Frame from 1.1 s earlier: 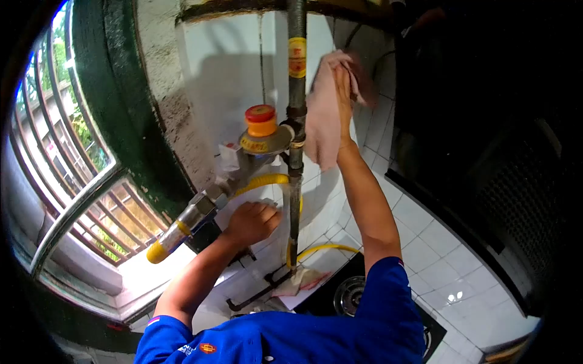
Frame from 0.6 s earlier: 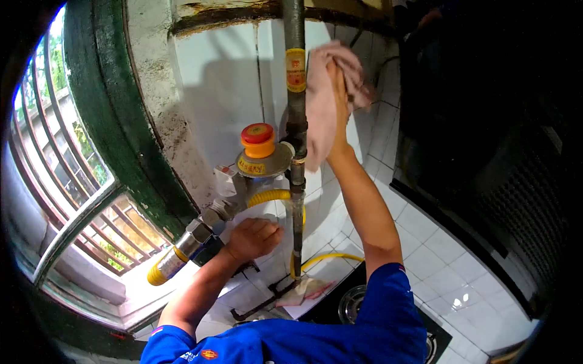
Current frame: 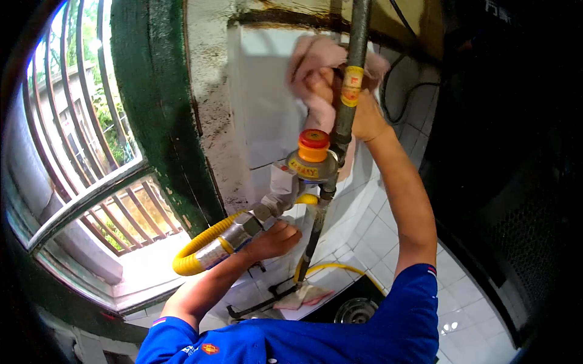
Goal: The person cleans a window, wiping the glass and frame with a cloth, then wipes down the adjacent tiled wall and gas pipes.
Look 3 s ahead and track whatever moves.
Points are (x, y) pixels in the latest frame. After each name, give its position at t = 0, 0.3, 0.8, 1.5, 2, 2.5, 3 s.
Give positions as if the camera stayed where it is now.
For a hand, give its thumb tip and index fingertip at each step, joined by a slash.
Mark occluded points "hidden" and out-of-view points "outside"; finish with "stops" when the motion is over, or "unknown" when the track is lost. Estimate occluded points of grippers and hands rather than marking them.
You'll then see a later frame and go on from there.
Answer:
pink cloth: (324, 80) (289, 76) (315, 99) (377, 165) (385, 156) (378, 171) (352, 165)
right hand: (313, 110)/(295, 80) (295, 108)/(259, 83) (309, 133)/(298, 100) (366, 154)/(372, 145) (365, 149)/(370, 144) (366, 156)/(367, 149) (345, 170)/(350, 155)

